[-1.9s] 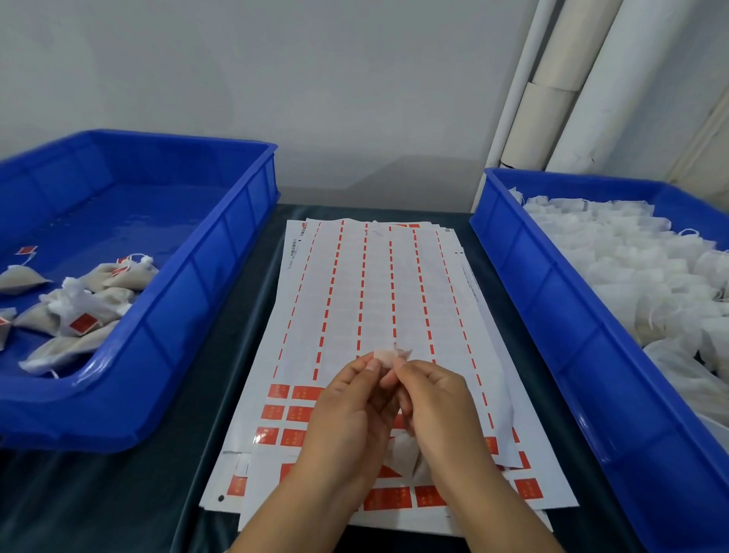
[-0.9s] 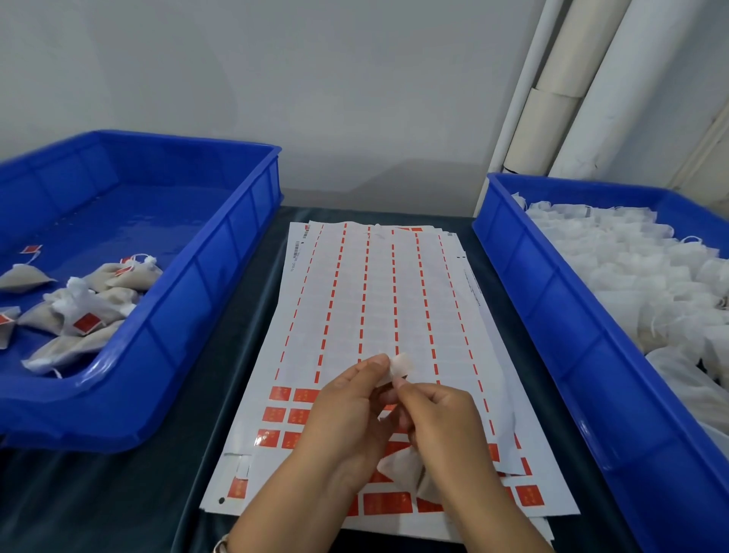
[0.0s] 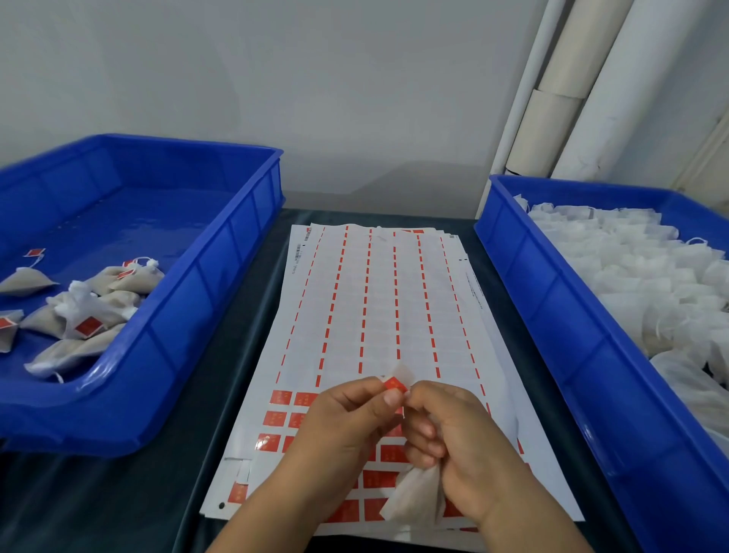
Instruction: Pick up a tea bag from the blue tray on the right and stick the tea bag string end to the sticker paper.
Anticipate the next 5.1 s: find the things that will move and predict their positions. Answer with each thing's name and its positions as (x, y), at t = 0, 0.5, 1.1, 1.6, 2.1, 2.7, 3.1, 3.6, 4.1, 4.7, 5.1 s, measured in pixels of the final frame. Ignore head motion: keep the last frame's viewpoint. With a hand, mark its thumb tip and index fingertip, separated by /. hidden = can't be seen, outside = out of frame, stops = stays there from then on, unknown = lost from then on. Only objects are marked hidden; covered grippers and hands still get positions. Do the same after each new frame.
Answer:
white drawstring tea bag: (416, 495) (410, 491) (379, 398) (137, 213) (137, 296) hidden hidden hidden hidden hidden hidden
small red sticker label: (395, 384) (388, 376) (394, 333) (130, 138) hidden hidden hidden hidden hidden hidden hidden
white drawstring tea bag: hidden hidden hidden hidden hidden hidden hidden (727, 311) (462, 400) (410, 394) (434, 380)
left hand: (400, 392)/(420, 395) (390, 382)/(406, 404) (390, 325)/(401, 337) (122, 130)/(144, 160) (350, 316)/(358, 296) (501, 433)/(502, 405) (508, 449)/(506, 412) (518, 432)/(516, 388) (484, 356)/(491, 318) (433, 347)/(439, 357) (413, 330)/(429, 347)
right hand: (399, 393)/(415, 423) (394, 395)/(383, 411) (407, 316)/(388, 317) (375, 346)/(362, 337) (413, 333)/(400, 320) (673, 409)/(641, 403) (677, 411)/(689, 425) outside/(718, 264) (452, 333)/(446, 328) (457, 329)/(445, 316) (417, 338)/(408, 336)

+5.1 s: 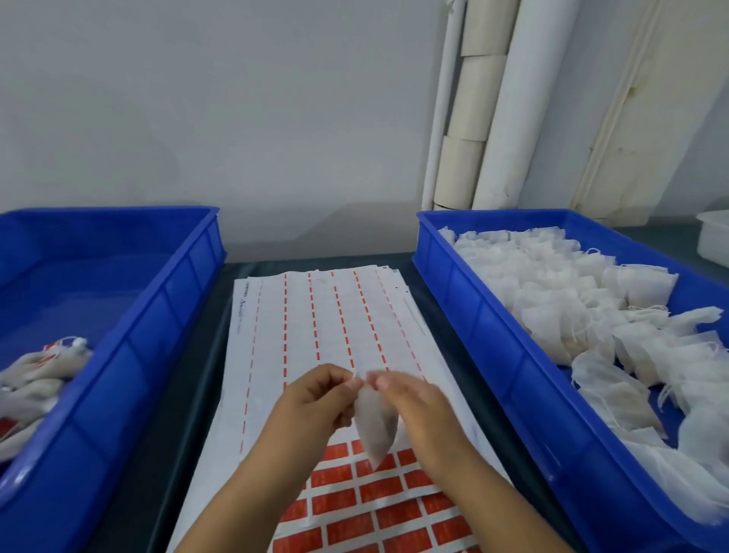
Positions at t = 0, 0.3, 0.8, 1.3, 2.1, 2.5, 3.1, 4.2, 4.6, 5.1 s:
white drawstring tea bag: (375, 422) (343, 446) (348, 439) (373, 427) (341, 465) (341, 447) (354, 421) (354, 443) (359, 445) (350, 467)
left hand: (351, 376)/(367, 390) (304, 368)/(319, 376) (304, 391)/(302, 390) (284, 405)/(293, 403) (345, 404)/(351, 409) (332, 392)/(339, 404) (342, 399)/(333, 380) (344, 413)/(340, 420) (313, 409)/(317, 422) (347, 374)/(359, 395)
right hand: (354, 383)/(347, 383) (329, 422)/(321, 440) (327, 445)/(335, 409) (353, 410)/(350, 413) (313, 447)/(311, 443) (313, 426)/(326, 402) (332, 418)/(337, 399) (341, 404)/(328, 408) (344, 421)/(346, 405) (357, 423)/(344, 437)

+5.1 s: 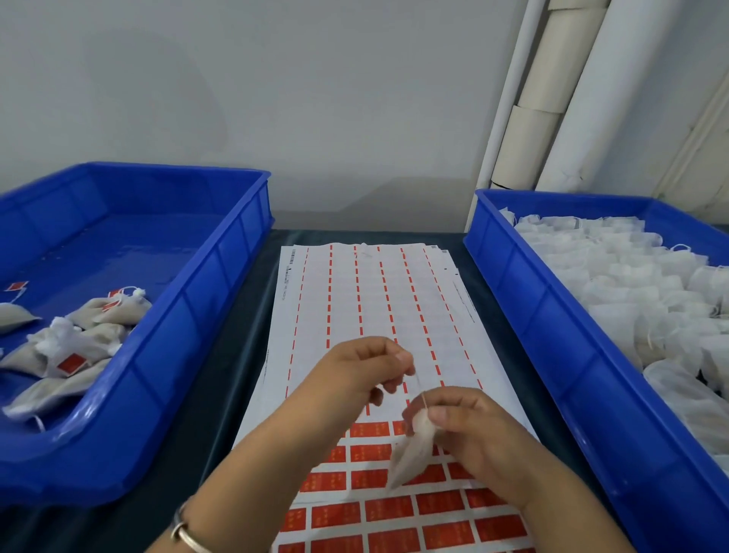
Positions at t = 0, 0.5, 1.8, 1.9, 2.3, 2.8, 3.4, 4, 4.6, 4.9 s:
white drawstring tea bag: (412, 454) (483, 471) (466, 467) (466, 467) (466, 467) (466, 467) (466, 467) (466, 467) (466, 467) (460, 462)
small red sticker label: hidden (406, 426) (410, 434) (410, 434) (407, 430) (386, 418) (390, 400) (358, 388) stops
left hand: (402, 353)/(416, 377) (425, 421)/(410, 403) (416, 433)/(402, 389) (414, 432)/(401, 389) (413, 428)/(402, 388) (423, 438)/(367, 362) (370, 402)/(373, 407) (341, 391)/(351, 402) stops
right hand: (408, 405)/(394, 417) (464, 391)/(457, 411) (405, 424)/(395, 387) (404, 420)/(393, 393) (402, 415)/(388, 412) (394, 395)/(385, 394) (401, 380)/(398, 387) (413, 385)/(395, 368) (429, 443)/(384, 398) (423, 404)/(411, 391)

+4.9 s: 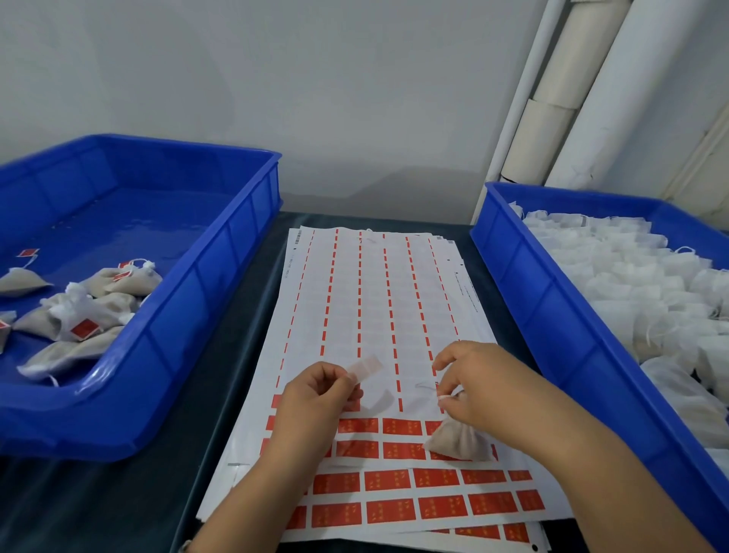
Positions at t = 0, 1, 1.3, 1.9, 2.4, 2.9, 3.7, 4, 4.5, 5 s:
white drawstring tea bag: (459, 439) (424, 431) (425, 433) (425, 436) (424, 433) (426, 434) (425, 433) (424, 444) (424, 446) (403, 437)
small red sticker label: (364, 368) (418, 364) (423, 364) (439, 369) (434, 360) (428, 362) (439, 366) (441, 366) (450, 377) (440, 377)
left hand: (348, 371)/(355, 382) (415, 355)/(436, 360) (415, 356)/(439, 362) (421, 366)/(443, 371) (416, 358)/(436, 365) (420, 359)/(441, 366) (415, 344)/(442, 369) (424, 356)/(455, 375) (448, 381)/(459, 391) (432, 368)/(441, 380)
right hand: (425, 384)/(414, 372) (419, 356)/(410, 350) (422, 349)/(417, 344) (444, 341)/(438, 328) (419, 374)/(430, 376) (434, 355)/(436, 353) (439, 346)/(442, 352) (440, 347)/(438, 355) (439, 347)/(429, 353) (430, 358)/(432, 332)

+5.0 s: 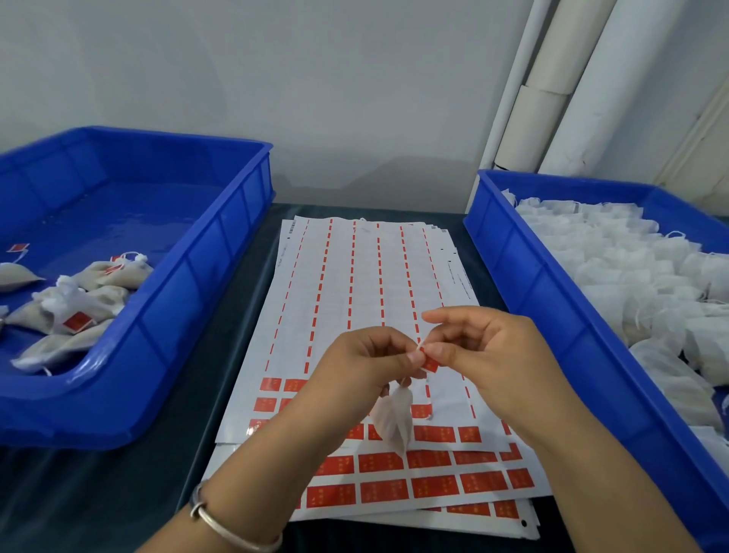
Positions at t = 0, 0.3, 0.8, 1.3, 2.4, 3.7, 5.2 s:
white drawstring tea bag: (394, 420) (361, 391) (95, 234) (86, 337) stops
small red sticker label: (429, 360) (387, 325) (92, 142) hidden hidden hidden hidden
white drawstring tea bag: (674, 384) (674, 384) (674, 384) (674, 384) (679, 397) (400, 370) (424, 380)
left hand: (422, 352)/(431, 363) (383, 319)/(387, 326) (75, 139)/(74, 145) (238, 233)/(241, 239) (452, 378)/(458, 375) (391, 321)/(409, 326) (364, 305)/(377, 307)
right hand: (420, 342)/(421, 315) (398, 326)/(403, 286) (339, 380)/(328, 366) (374, 364)/(366, 351) (658, 373)/(649, 362) (414, 309)/(412, 317) (389, 389)/(378, 391)

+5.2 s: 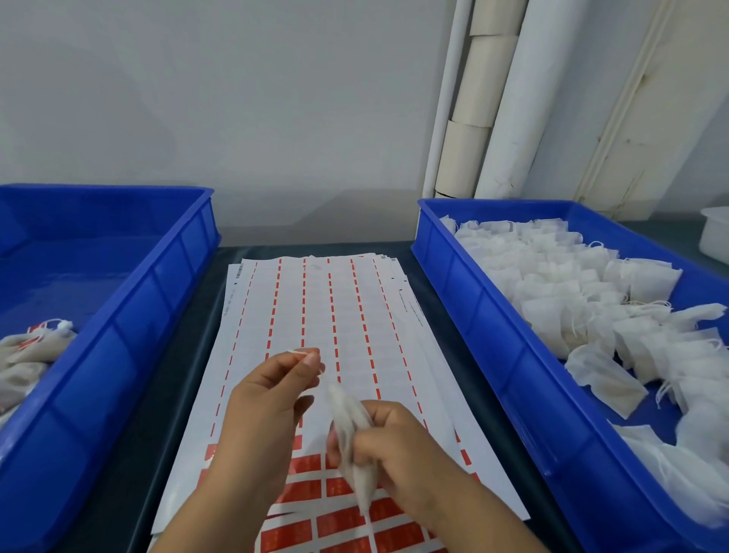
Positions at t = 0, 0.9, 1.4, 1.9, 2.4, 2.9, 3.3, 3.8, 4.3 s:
white drawstring tea bag: (354, 442) (365, 453) (351, 433) (339, 418) (353, 440) (356, 441) (359, 439) (353, 452) (333, 451)
left hand: (308, 354)/(320, 355) (352, 404)/(360, 410) (339, 382)/(345, 393) (332, 366)/(343, 394) (330, 402)/(314, 364) (347, 410)/(353, 387) (318, 399)/(327, 419) (291, 372)/(300, 381) (318, 360)/(328, 376)
right hand: (338, 442)/(325, 447) (326, 425)/(309, 425) (315, 404)/(318, 396) (324, 415)/(328, 389) (334, 401)/(322, 409) (335, 401)/(321, 409) (337, 403)/(331, 411) (329, 444)/(321, 411) (329, 395)/(304, 407)

